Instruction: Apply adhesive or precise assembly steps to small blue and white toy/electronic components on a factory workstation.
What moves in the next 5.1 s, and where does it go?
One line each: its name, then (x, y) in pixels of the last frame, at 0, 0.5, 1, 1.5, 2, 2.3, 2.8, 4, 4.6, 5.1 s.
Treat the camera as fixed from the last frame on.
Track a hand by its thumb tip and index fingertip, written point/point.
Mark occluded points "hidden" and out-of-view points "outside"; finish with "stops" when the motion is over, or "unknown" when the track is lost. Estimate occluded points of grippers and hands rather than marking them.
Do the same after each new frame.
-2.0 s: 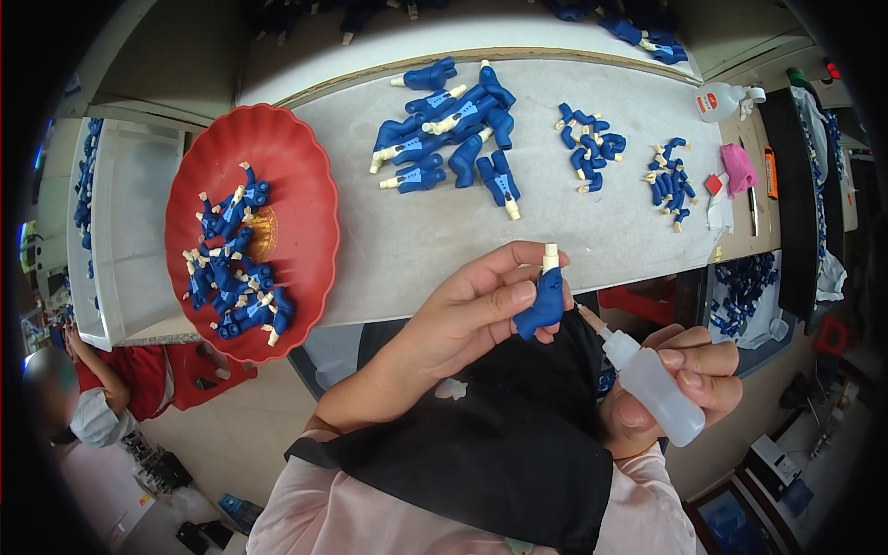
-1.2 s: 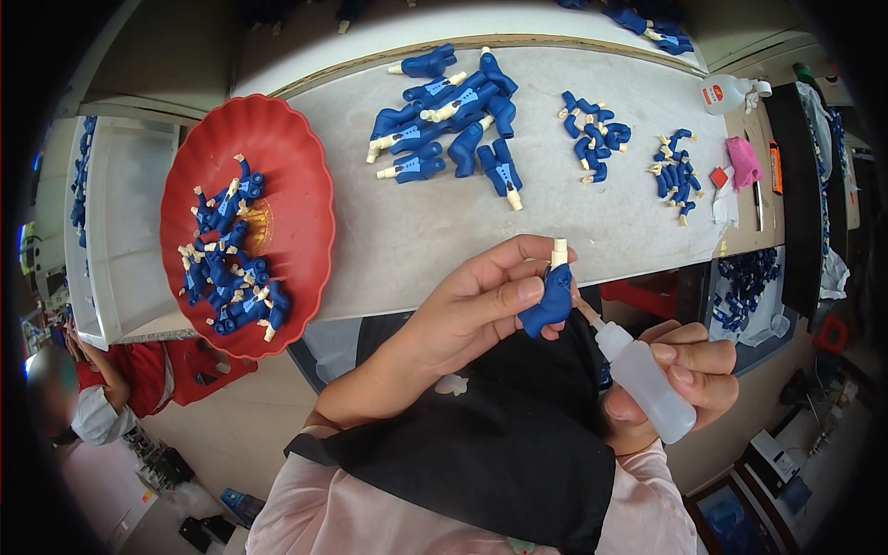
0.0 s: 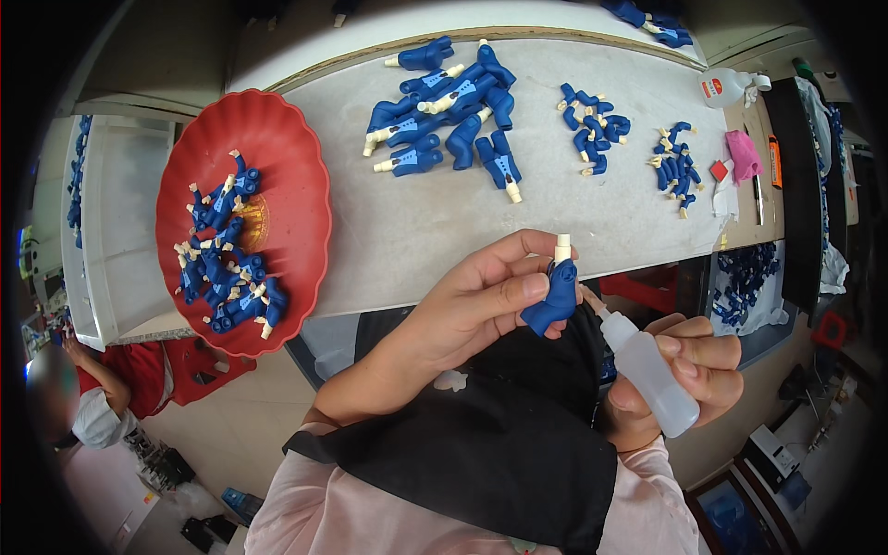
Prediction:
blue doll torso with cream neck: (558, 293) (554, 289) (552, 282) (552, 275) (534, 271) (551, 274) (556, 278) (562, 279) (563, 277) (562, 285)
translucent needle-tip glue bottle: (651, 376) (647, 372) (641, 371) (635, 372) (726, 259) (700, 226) (696, 273) (635, 319) (630, 317) (608, 348)
blue doll arm with open cream hand: (687, 203) (687, 203) (687, 203) (687, 203) (687, 203) (687, 203) (664, 243) (591, 283) (589, 284) (577, 289)
left hand: (541, 276)/(571, 252) (540, 279)/(560, 242) (542, 284)/(550, 240) (545, 278)/(552, 240) (517, 267)/(532, 232) (535, 267)/(548, 232) (540, 270)/(554, 234) (555, 283)/(556, 247) (556, 290)/(559, 255) (554, 296)/(554, 268)
right hand: (578, 401)/(682, 371) (591, 401)/(674, 365) (586, 397)/(672, 366) (575, 403)/(661, 367) (707, 257)/(733, 240) (684, 211)/(701, 217) (649, 255)/(665, 242) (596, 304)/(604, 277) (587, 298)/(603, 279) (588, 314)/(598, 287)

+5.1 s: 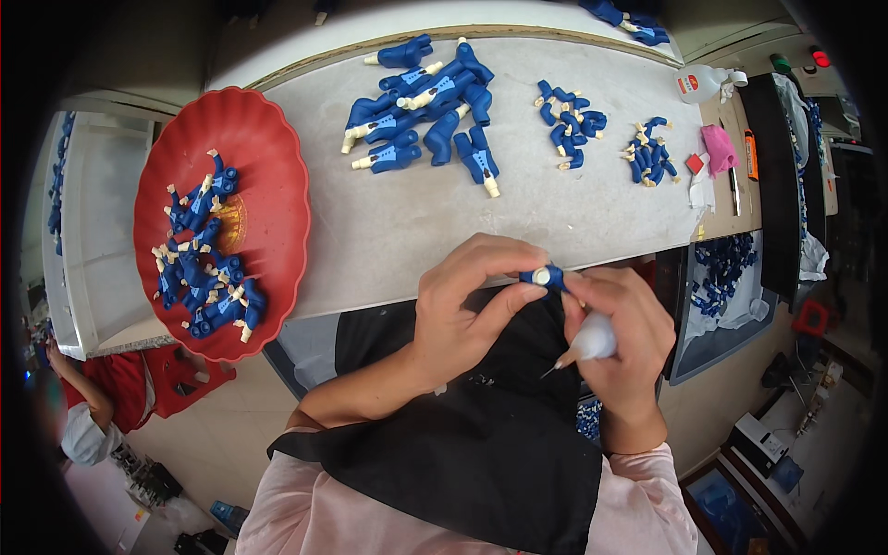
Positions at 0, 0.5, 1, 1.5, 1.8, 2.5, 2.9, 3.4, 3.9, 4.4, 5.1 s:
blue doll torso with cream neck: (542, 277) (545, 290) (541, 279) (532, 266) (530, 261) (527, 256) (534, 266) (543, 289) (543, 294) (541, 284) (553, 299)
translucent needle-tip glue bottle: (592, 339) (593, 359) (602, 318) (591, 287) (585, 281) (576, 300) (570, 312) (563, 367) (655, 308) (652, 300) (614, 339)
blue doll arm with open cream hand: (559, 280) (560, 297) (557, 281) (550, 263) (547, 257) hidden hidden hidden (553, 273) (537, 253) (568, 319)
left hand: (535, 289)/(534, 261) (528, 297)/(533, 279) (531, 291)/(538, 266) (529, 274)/(530, 245) (529, 270)/(527, 242) (527, 266)/(526, 238) (525, 274)/(526, 250) (528, 296)/(539, 282) (525, 272)/(548, 249) (522, 269)/(559, 253) (538, 304)/(548, 302)
right hand: (570, 306)/(580, 277) (560, 313)/(577, 296) (561, 298)/(575, 281) (557, 277)/(568, 261) (554, 270)/(566, 259) unknown

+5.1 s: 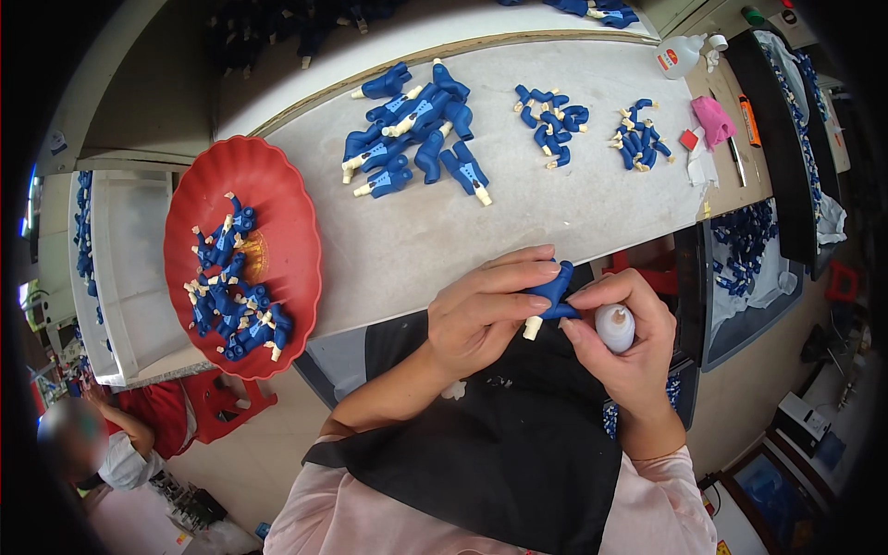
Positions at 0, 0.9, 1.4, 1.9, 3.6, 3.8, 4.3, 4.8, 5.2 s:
blue doll torso with cream neck: (549, 294) (555, 285) (526, 263) (546, 266) (533, 269) (534, 268) (530, 260) (527, 256) (531, 263)
translucent needle-tip glue bottle: (615, 327) (622, 302) (642, 276) (589, 296) (622, 344) (621, 345) (619, 348) stops
blue doll arm with open cream hand: (563, 312) (578, 279) (537, 231) (541, 226) hidden hidden hidden hidden hidden
left hand: (538, 301)/(542, 298) (550, 299)/(550, 260) (532, 291)/(524, 219) (540, 288)/(534, 228) (511, 266)/(538, 227) (509, 265)/(535, 226) (506, 261)/(524, 218) (502, 257)/(516, 210) (509, 262)/(531, 219)
right hand: (564, 323)/(579, 304) (580, 296)/(586, 274) (589, 270)/(615, 216) (538, 288)/(564, 255) (576, 367)/(647, 327) unknown

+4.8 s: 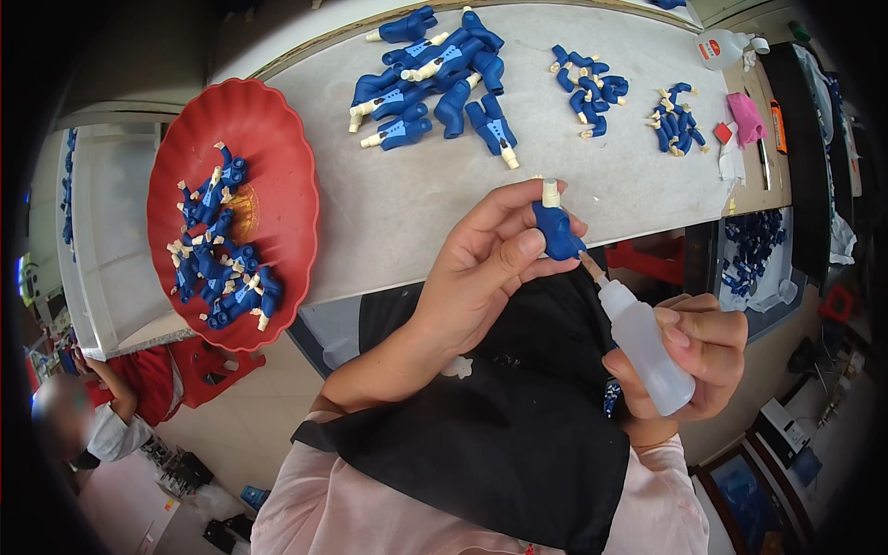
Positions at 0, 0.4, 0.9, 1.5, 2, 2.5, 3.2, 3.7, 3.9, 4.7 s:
blue doll torso with cream neck: (556, 230) (561, 239) (565, 248) (563, 242) (528, 222) (539, 222) (567, 239) (568, 245) (571, 248) (564, 269)
translucent needle-tip glue bottle: (649, 351) (651, 352) (653, 346) (655, 337) (654, 168) (637, 160) (670, 293) (650, 305) (646, 312) (597, 358)
bent blue doll arm with cream hand: (598, 128) (598, 128) (598, 128) (598, 128) (598, 128) (615, 139) (601, 246) (585, 252) (587, 254) (574, 283)
left hand: (531, 229)/(547, 178) (539, 236)/(564, 190) (543, 238)/(575, 199) (542, 235)/(564, 194) (501, 219)/(527, 176) (514, 220)/(537, 174) (552, 242)/(565, 197) (553, 250)/(569, 206) (556, 254)/(572, 209) (563, 294)/(575, 235)
right hand: (588, 367)/(665, 337) (590, 371)/(669, 332) (597, 359)/(675, 327) (600, 357)/(676, 318) (623, 165)/(640, 149) (609, 152)/(623, 146) (599, 260)/(619, 242) (587, 263)/(604, 243) (592, 264)/(607, 244) (587, 303)/(594, 285)

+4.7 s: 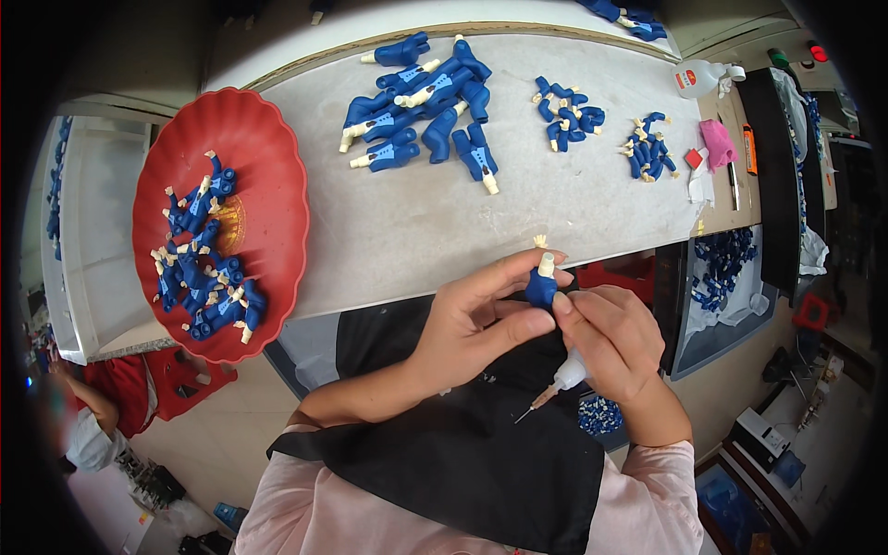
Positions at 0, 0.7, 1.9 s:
blue doll torso with cream neck: (541, 287) (541, 316) (542, 300)
translucent needle-tip glue bottle: (573, 369) (592, 372) (594, 367)
blue doll arm with open cream hand: (540, 248) (541, 269) (563, 268)
bent blue doll arm with cream hand: (551, 300) (557, 327) (549, 320)
left hand: (540, 310)/(552, 255) (538, 341)/(550, 286) (523, 300)/(557, 279)
right hand: (562, 319)/(569, 302) (540, 339)/(566, 321) (550, 329)/(565, 316)

